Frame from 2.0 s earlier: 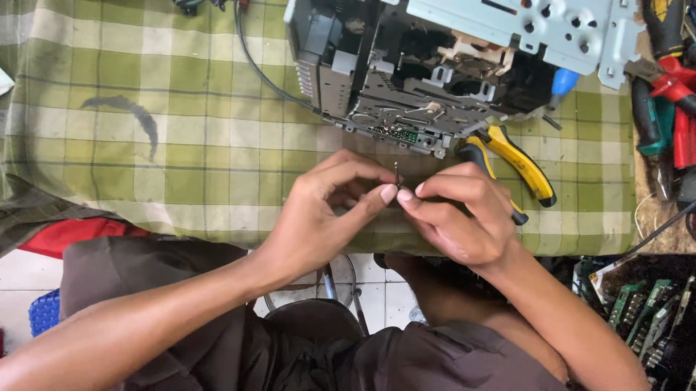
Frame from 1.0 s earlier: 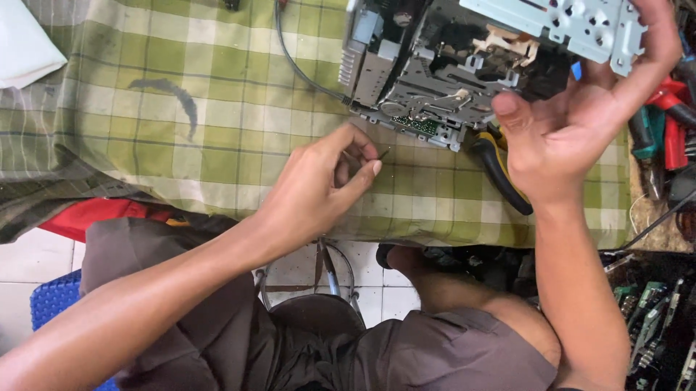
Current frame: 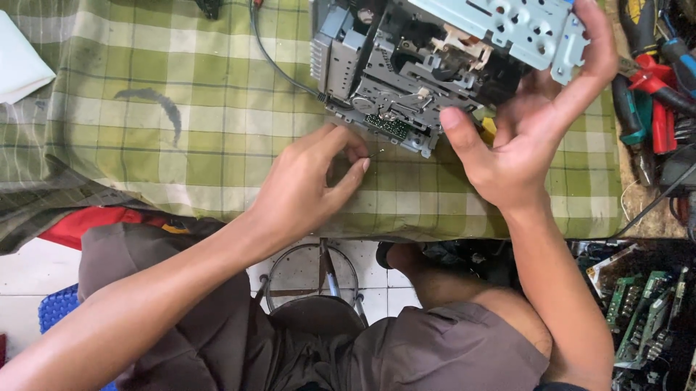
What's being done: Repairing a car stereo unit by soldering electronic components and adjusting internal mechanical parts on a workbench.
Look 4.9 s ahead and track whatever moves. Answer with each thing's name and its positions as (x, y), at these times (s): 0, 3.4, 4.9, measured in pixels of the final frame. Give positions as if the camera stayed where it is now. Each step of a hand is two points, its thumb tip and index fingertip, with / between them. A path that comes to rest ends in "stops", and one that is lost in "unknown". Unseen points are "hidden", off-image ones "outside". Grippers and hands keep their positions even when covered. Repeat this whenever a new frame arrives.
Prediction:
short thin black wire: (373, 154) (352, 124) (375, 131)
orange-handled soldering iron: hidden (544, 271) (473, 221)
left hand: (364, 165)/(359, 159) (340, 131)/(338, 124) (367, 137)/(358, 117)
right hand: (448, 106)/(584, 17) (587, 317)/(599, 316) (494, 256)/(510, 256)

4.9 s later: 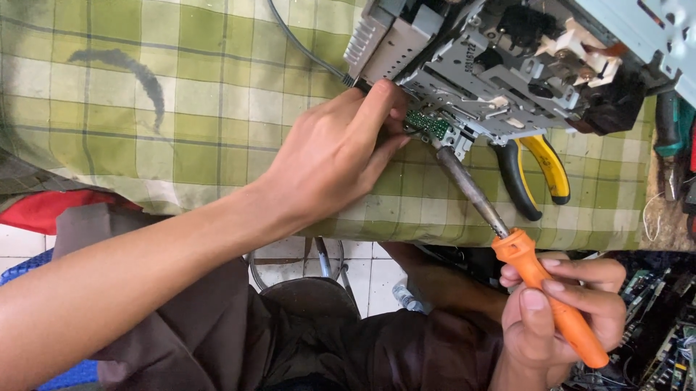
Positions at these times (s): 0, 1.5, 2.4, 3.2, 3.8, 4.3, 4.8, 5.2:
right hand: (538, 293)/(553, 291) (538, 294)/(552, 295) (536, 294)/(553, 293) (540, 296)/(556, 296) (546, 297)/(558, 295) (547, 298)/(562, 296) (551, 299)/(565, 299) (555, 301)/(568, 300)

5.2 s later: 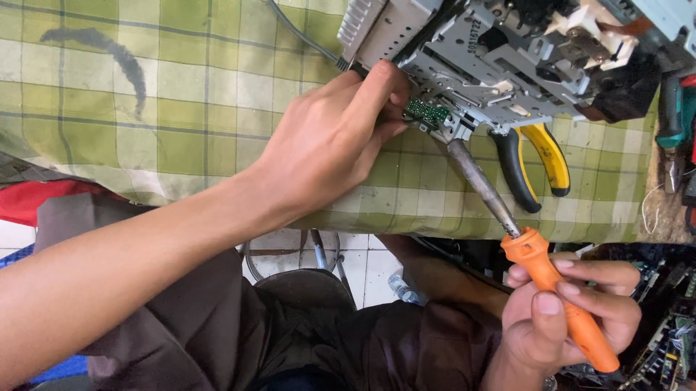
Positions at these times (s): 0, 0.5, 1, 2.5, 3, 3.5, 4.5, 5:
open metal car stereo unit: (509, 54) (509, 54) (509, 54) (509, 54) (509, 54) (509, 54) (536, 18) (533, 26)
left hand: (395, 118)/(391, 100) (394, 119)/(392, 97) (402, 134)/(396, 96) (387, 123)/(380, 104) (388, 128)/(388, 107) (398, 122)/(385, 108) (403, 138)/(391, 121) (399, 134)/(386, 123)

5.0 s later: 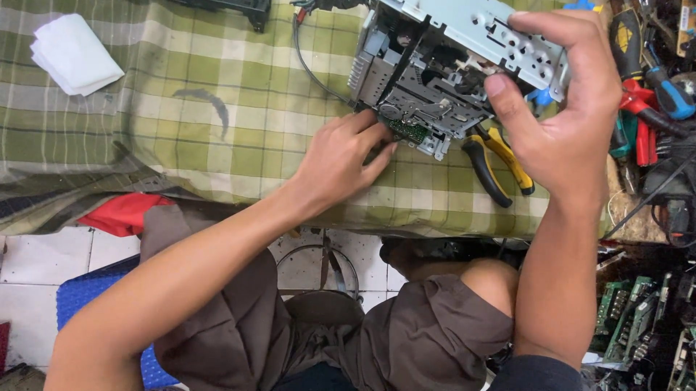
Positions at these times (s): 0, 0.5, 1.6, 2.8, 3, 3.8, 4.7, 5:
open metal car stereo unit: (451, 71) (451, 74) (454, 78) (441, 87) (429, 101) (410, 119) stops
short thin black wire: hidden hidden hidden hidden hidden (348, 115) (364, 111) (364, 113)
left hand: (392, 145)/(384, 140) (391, 141)/(386, 138) (391, 139)/(386, 135) (339, 127)/(333, 117) (329, 112)/(322, 108) (339, 122)/(329, 127) (355, 118)/(345, 114) (357, 122)/(348, 114)
right hand: (494, 72)/(518, 23) (493, 70)/(516, 27) (497, 72)/(521, 32) (504, 54)/(498, 70) (494, 89)/(488, 106) (448, 126)/(453, 110) (493, 119)/(495, 112) (481, 117)/(484, 109)

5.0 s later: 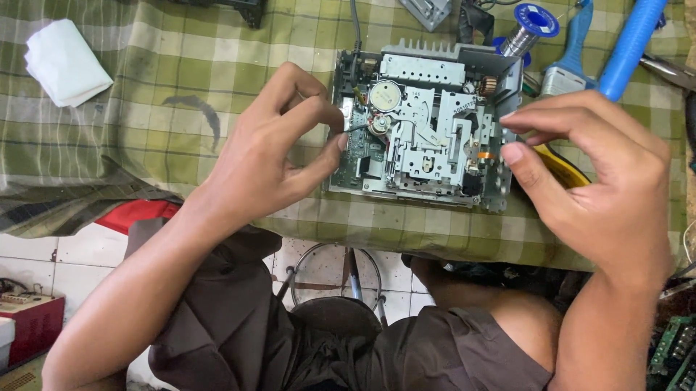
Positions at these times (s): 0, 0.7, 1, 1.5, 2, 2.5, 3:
open metal car stereo unit: (424, 127) (424, 127) (424, 127) (420, 126) (454, 96) (470, 50) (480, 61)
short thin black wire: (355, 128) (350, 134) (348, 124) (330, 111) (320, 120) (341, 148) (377, 159)
left hand: (345, 140)/(335, 130) (344, 146)/(337, 136) (338, 134)/(328, 127) (320, 118)/(313, 117) (309, 130)/(301, 124) (331, 159)/(320, 153) (366, 164)/(358, 158)
right hand: (505, 137)/(510, 125) (438, 153)/(443, 133) (504, 130)/(512, 109) (495, 147)/(538, 181) (551, 66)/(563, 91) outside (531, 62)/outside

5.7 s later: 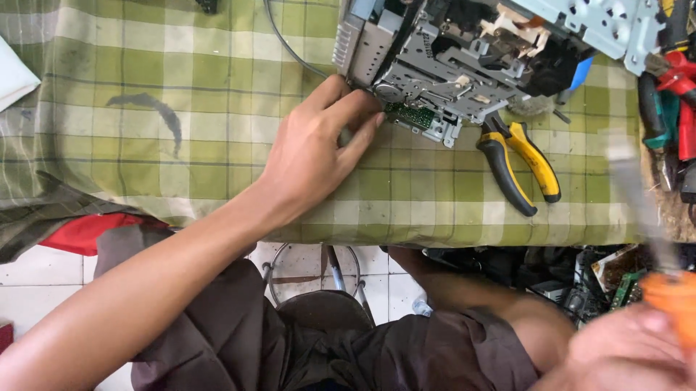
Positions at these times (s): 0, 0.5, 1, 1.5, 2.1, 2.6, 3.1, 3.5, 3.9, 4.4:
orange-handled soldering iron: (672, 289) (518, 226) (511, 220) (506, 220) (504, 217) (502, 216) (503, 217) (505, 218) (503, 217) (517, 222)
left hand: (376, 117)/(373, 111) (394, 123)/(388, 123) stops
right hand: (669, 320)/(689, 309) (549, 264)/(562, 263) (541, 260)/(555, 258) (535, 258)/(549, 257) (532, 257)/(545, 255) (528, 256)/(540, 255) (530, 257)/(546, 255) (532, 258)/(548, 257) (531, 258)/(547, 257) (550, 261)/(566, 259)

